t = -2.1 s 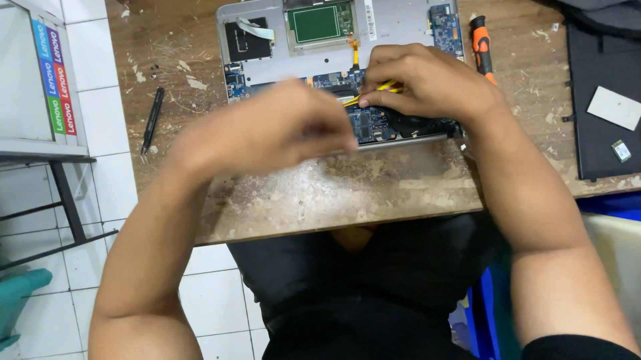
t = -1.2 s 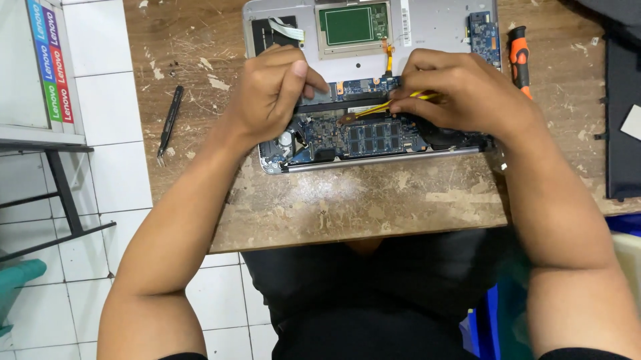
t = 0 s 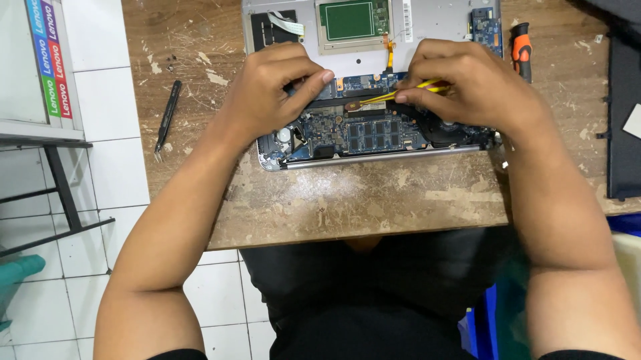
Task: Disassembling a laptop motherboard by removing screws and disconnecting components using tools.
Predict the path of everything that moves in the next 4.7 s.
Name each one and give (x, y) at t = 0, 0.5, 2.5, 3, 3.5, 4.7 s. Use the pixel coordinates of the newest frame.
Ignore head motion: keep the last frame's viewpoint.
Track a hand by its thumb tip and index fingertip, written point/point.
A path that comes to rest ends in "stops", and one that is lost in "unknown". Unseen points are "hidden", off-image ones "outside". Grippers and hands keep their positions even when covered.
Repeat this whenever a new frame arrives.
yellow tweezers with brown cleaning wad: (393, 95) (392, 94) (413, 99) (410, 101) (407, 99) (403, 93)
right hand: (397, 102)/(405, 95) (401, 101)/(406, 90) (414, 109)/(412, 103) (418, 108)/(425, 103) (414, 108)/(414, 101) (408, 101)/(410, 90)

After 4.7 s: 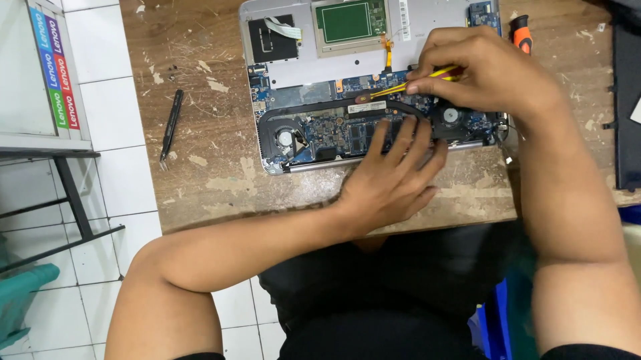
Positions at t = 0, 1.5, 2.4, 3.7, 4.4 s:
yellow tweezers with brown cleaning wad: (404, 87) (395, 95) (396, 90) (420, 92) (405, 100)
left hand: (438, 184)/(444, 151) (437, 192)/(438, 136) (438, 191)/(440, 134) stops
right hand: (409, 94)/(411, 84) (403, 102)/(408, 97) (405, 98)/(408, 89) (425, 102)/(428, 95) (410, 107)/(415, 100)

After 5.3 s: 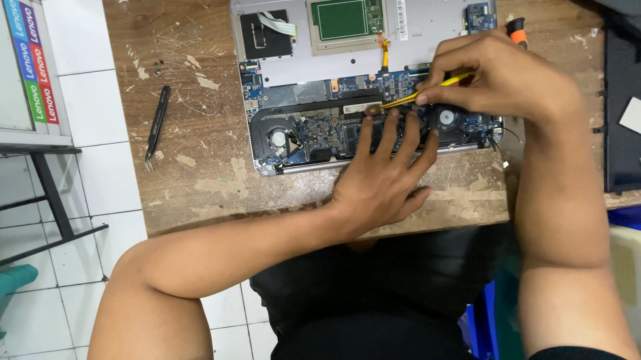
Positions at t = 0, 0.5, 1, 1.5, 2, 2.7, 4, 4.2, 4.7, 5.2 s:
yellow tweezers with brown cleaning wad: (415, 96) (391, 101) (387, 101) (387, 97) (388, 101) (404, 103) (407, 101) (401, 103) (396, 104) (407, 101)
left hand: (432, 191)/(432, 132) (432, 190)/(433, 133) (435, 190)/(435, 134) (458, 289)/(513, 303) (474, 278)/(455, 268) (433, 209)/(441, 152) (436, 210)/(447, 152) stops
right hand: (420, 104)/(427, 100) (396, 109)/(403, 98) (395, 109)/(395, 97) (391, 108)/(393, 98) (392, 108)/(396, 99) (410, 112)/(410, 105) (413, 110)/(412, 102) (408, 110)/(407, 102) (403, 109)/(405, 102) (416, 107)/(416, 97)

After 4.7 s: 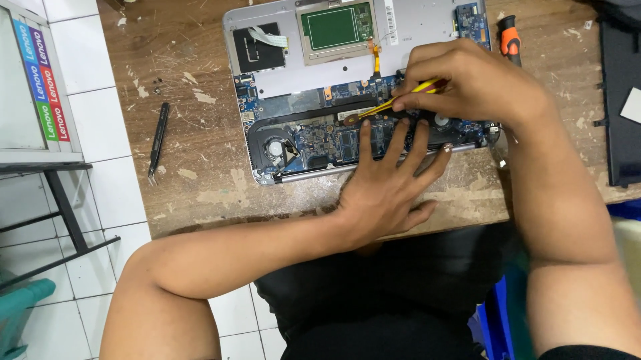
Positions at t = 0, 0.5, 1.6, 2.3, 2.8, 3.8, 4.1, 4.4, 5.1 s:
yellow tweezers with brown cleaning wad: (391, 103) (402, 100) (399, 96) (377, 99) (408, 92) (380, 107) (378, 107) (391, 97) (423, 92)
right hand: (398, 108)/(400, 101) (411, 105)/(411, 95) (407, 101)/(406, 92) (388, 106)/(388, 97) (416, 96)/(423, 93) (389, 112)/(387, 105) (386, 112)/(388, 100) (395, 102)/(400, 92) (433, 98)/(433, 88)

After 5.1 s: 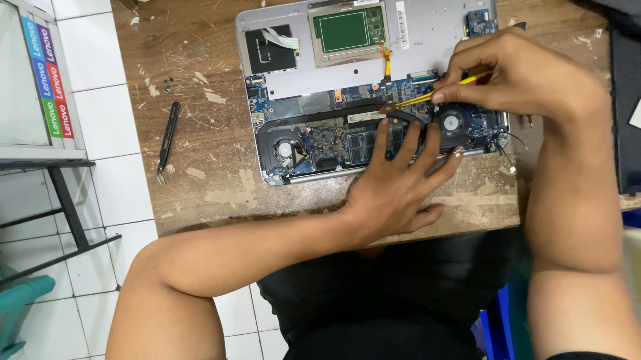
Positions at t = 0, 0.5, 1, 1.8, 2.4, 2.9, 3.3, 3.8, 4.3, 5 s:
yellow tweezers with brown cleaning wad: (430, 96) (419, 103) (386, 108) (410, 93) (406, 98) (387, 102) (413, 96) (420, 90) (396, 100) (395, 92)
right hand: (439, 103)/(439, 93) (429, 108)/(433, 104) (396, 116)/(397, 105) (417, 100)/(420, 93) (413, 104)/(413, 94) (394, 110)/(400, 99) (421, 101)/(423, 98) (427, 100)/(434, 95) (403, 107)/(408, 97) (401, 95)/(416, 88)

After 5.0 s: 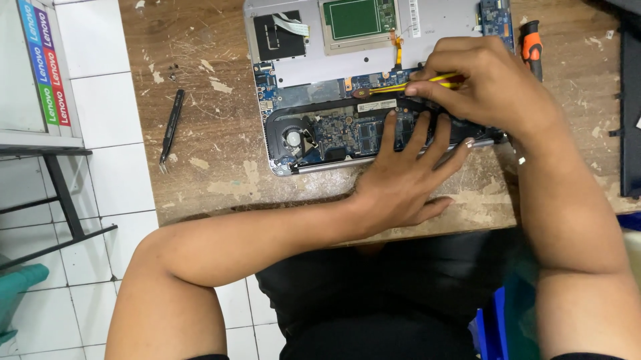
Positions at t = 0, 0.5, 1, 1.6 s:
yellow tweezers with brown cleaning wad: (404, 86) (420, 87) (414, 88) (417, 93)
right hand: (409, 90)/(424, 83) (425, 93)/(435, 89) (423, 96)/(427, 92) (421, 97)/(427, 90)

